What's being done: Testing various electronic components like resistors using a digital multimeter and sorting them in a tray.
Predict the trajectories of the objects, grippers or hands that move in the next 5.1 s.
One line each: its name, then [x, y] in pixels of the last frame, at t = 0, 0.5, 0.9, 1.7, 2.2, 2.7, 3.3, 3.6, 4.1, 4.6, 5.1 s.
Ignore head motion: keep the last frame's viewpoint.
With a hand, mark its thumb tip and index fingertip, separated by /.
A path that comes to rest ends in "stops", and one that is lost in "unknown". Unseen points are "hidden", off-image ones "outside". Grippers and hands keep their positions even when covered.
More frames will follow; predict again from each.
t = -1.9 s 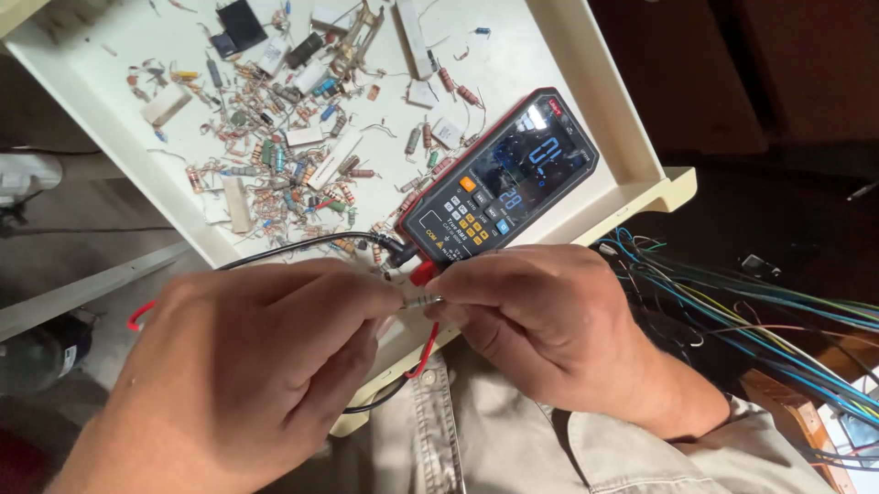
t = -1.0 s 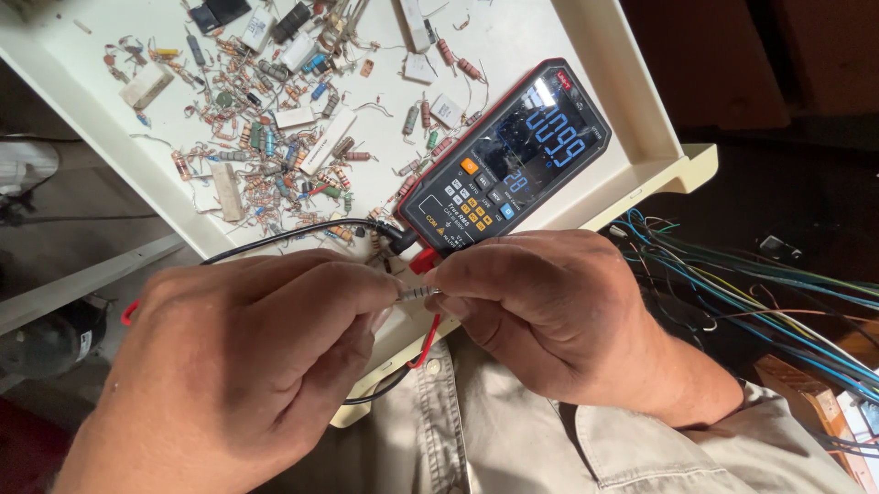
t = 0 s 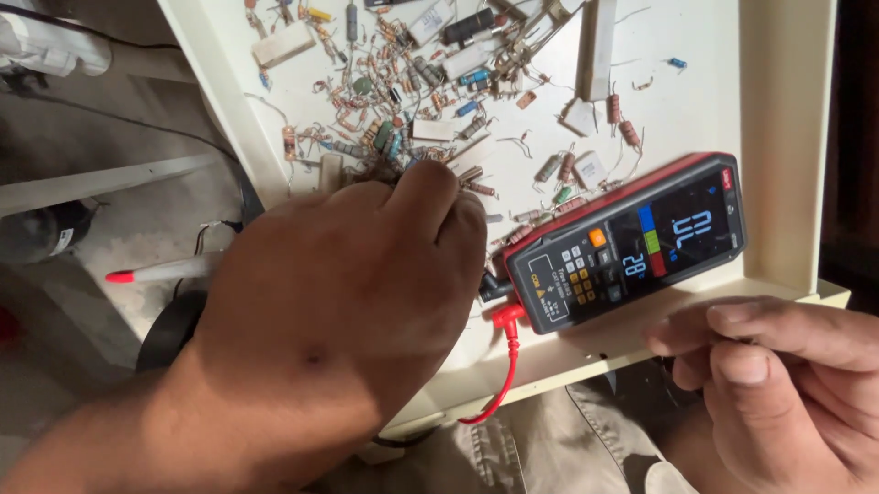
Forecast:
red and grey multimeter probe: [172, 270] [280, 189] [282, 187] [285, 174] [325, 152] [329, 135] [572, 304] [568, 345] [567, 349] [288, 280] [276, 292]
black multimeter probe: [742, 339] [743, 350] [752, 346] [761, 342] [751, 328] [758, 302] [667, 311] [645, 319] [653, 324] [638, 316] [628, 315]
green resistor: [563, 195] hidden hidden hidden hidden hidden [644, 307] [617, 324] [616, 332] [604, 322] [597, 328]
left hand: [434, 252]/[431, 250] [482, 210]/[492, 221] [484, 227]/[502, 218] [473, 188]/[497, 206] [560, 247]/[530, 252] [511, 169]/[544, 194] [583, 343]/[575, 342] [604, 358]/[558, 366] [519, 357]/[536, 368] [535, 351]/[545, 352] [545, 344]/[545, 360]
right hand: [747, 355]/[737, 318] [754, 364]/[725, 325] [765, 365]/[735, 323] [770, 357]/[740, 317] [764, 340]/[738, 299] [752, 309]/[741, 280] [649, 336]/[655, 273] [614, 330]/[624, 309] [633, 331]/[635, 320] [620, 322]/[627, 309] [616, 323]/[619, 312]

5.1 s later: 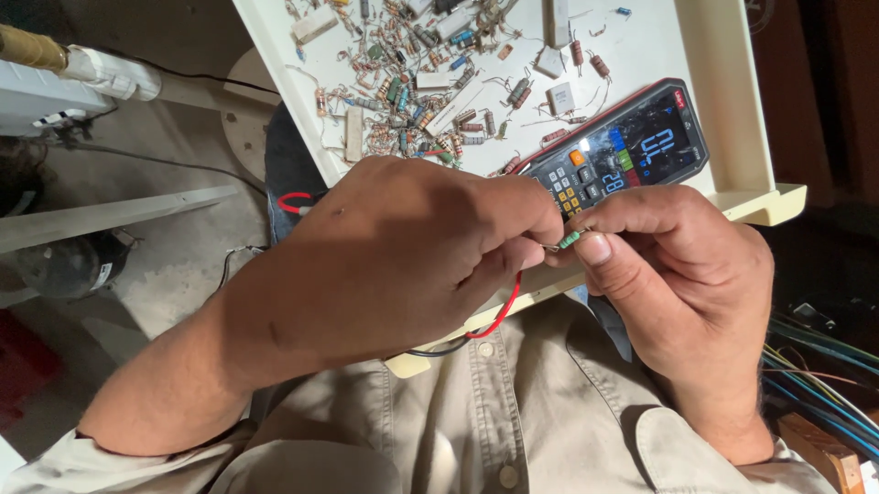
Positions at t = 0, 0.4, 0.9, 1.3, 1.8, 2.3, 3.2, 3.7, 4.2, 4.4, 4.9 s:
red and grey multimeter probe: [305, 210] [307, 209] hidden hidden hidden hidden [279, 220] [189, 223] [228, 208] [261, 174] [289, 182]
black multimeter probe: [595, 229] [588, 235] hidden hidden hidden hidden [595, 296] [718, 247] [740, 254] [747, 249] [731, 239]
green resistor: [569, 239] [559, 245] [506, 286] [507, 288] [507, 286] [508, 285] [502, 277] [472, 211] [447, 157] stops
left hand: [520, 240]/[523, 258] [533, 246]/[517, 265] [472, 303]/[477, 304] [477, 299]/[489, 298] [473, 296]/[484, 299] [476, 297]/[484, 297] [459, 282]/[467, 288] [407, 216]/[409, 217] [391, 263]/[410, 276] [454, 216]/[439, 216] [433, 223]/[454, 230]
right hand: [585, 236]/[588, 229] [577, 242]/[580, 237] [536, 287]/[515, 278] [529, 293]/[513, 274] [530, 286]/[517, 275] [526, 287]/[513, 275] [548, 296]/[530, 267] [720, 259]/[710, 231] [745, 268]/[721, 235] [750, 261]/[727, 237] [734, 251]/[712, 226]

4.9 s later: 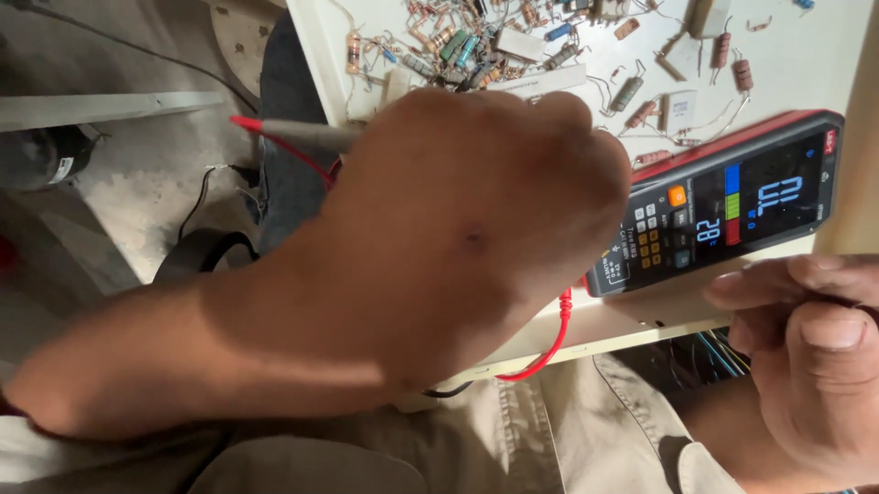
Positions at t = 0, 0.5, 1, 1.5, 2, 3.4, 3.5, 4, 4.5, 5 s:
red and grey multimeter probe: [309, 134] [302, 122] [525, 197] [555, 334] [560, 322] hidden hidden hidden hidden hidden
black multimeter probe: [831, 299] [823, 280] [685, 273] [651, 288] [660, 293] hidden hidden hidden hidden hidden
small brown banded resistor: hidden hidden [621, 152] [644, 290] [664, 306] [548, 331] [548, 332] [530, 337] stops
left hand: [489, 220]/[515, 237] [474, 180]/[507, 225] [561, 213]/[587, 140] [628, 356]/[714, 267] [685, 397]/[698, 254] [531, 337]/[524, 341] [504, 330]/[516, 327] [481, 334]/[486, 331] [483, 332]/[503, 328] [481, 331]/[496, 322]
right hand: [835, 316]/[806, 275] [822, 294]/[804, 249] [675, 287]/[670, 265] [631, 309]/[635, 257] [640, 306]/[649, 282] [612, 338]/[585, 329] [614, 353]/[592, 337] [589, 369]/[587, 342] [587, 369]/[585, 341] [585, 361]/[585, 338]

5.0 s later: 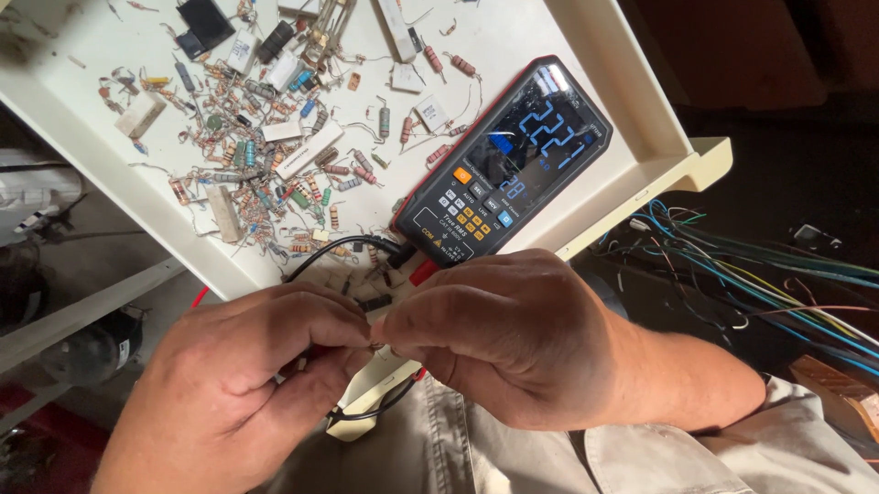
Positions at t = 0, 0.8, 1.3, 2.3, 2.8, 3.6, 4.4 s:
red and grey multimeter probe: hidden hidden [108, 329] [119, 344] [117, 320] [85, 275] [136, 252]
black multimeter probe: hidden hidden [658, 176] [672, 184] [727, 173] [777, 205] [780, 214]
metal slide potentiometer: [330, 27] [330, 27] [330, 27] [330, 27] [330, 27] [330, 27] [351, 36]
left hand: [346, 358]/[366, 345] [311, 322]/[356, 321] [272, 245]/[305, 257] [304, 304]/[312, 324] [325, 297]/[318, 315] [291, 165]/[275, 110] [357, 194]/[359, 74]
right hand: [408, 351]/[392, 332] [462, 308]/[450, 278] [637, 196]/[632, 151] [653, 198]/[640, 150] [734, 183]/[710, 138] [786, 198]/[746, 193] [789, 217]/[736, 178]

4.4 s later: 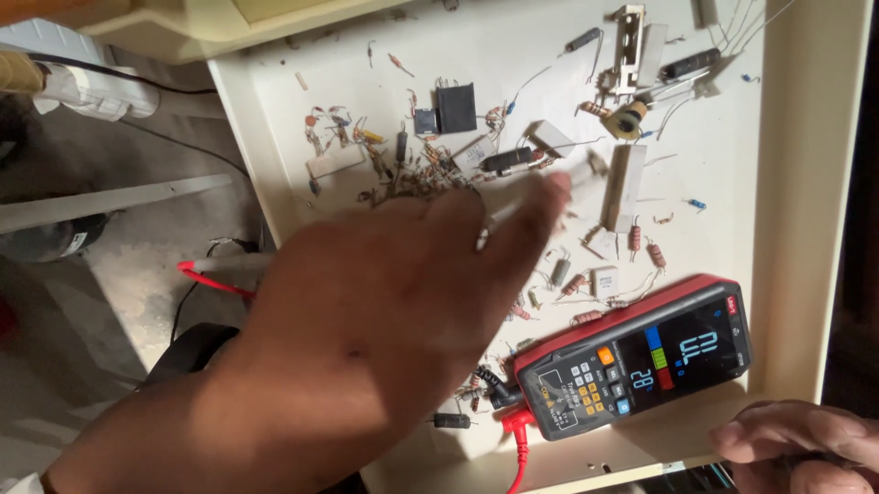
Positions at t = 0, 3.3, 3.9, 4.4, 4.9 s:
red and grey multimeter probe: [233, 263] [214, 211] [303, 331] [412, 478] outside
black multimeter probe: [813, 457] hidden [806, 422] [734, 440] [588, 477]
metal slide potentiometer: [577, 176] [579, 230] stops
left hand: [478, 296]/[538, 186] [386, 233]/[440, 204] [453, 175]/[450, 195] [501, 433]/[522, 458] outside

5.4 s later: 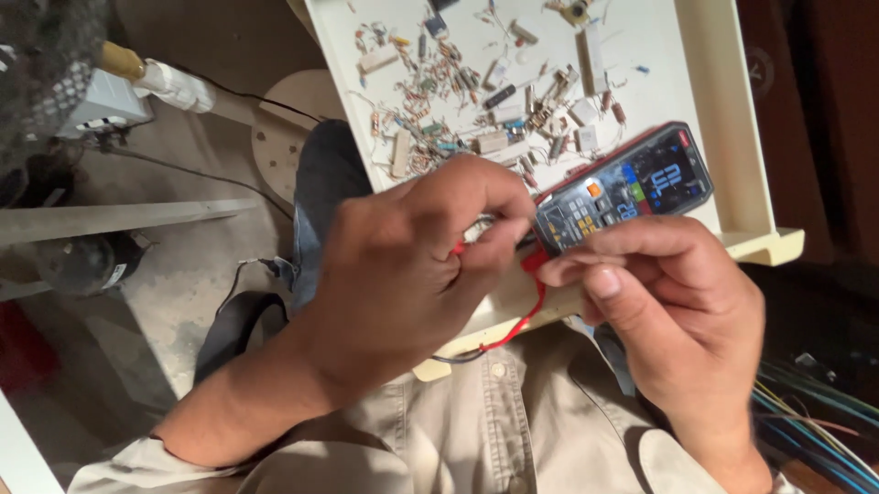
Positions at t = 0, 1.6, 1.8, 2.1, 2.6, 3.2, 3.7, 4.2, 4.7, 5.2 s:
red and grey multimeter probe: [459, 248] hidden hidden [467, 102] [440, 112] [503, 216] [507, 225] [504, 224] [536, 260] [541, 265]
black multimeter probe: [602, 261] [683, 267] [684, 264] [660, 258] [650, 251] [569, 237] [571, 246] [571, 250] stops
tiny beige resistor: hidden hidden hidden hidden hidden [558, 229] [561, 241] [560, 243] stops
right hand: [593, 269]/[598, 249] [680, 282]/[676, 258] [676, 273]/[674, 257] [652, 272]/[655, 248] [638, 262]/[640, 241] [564, 250]/[565, 232] [567, 259]/[568, 236] [563, 265]/[566, 250] [562, 264]/[564, 256] [557, 264]/[559, 259]

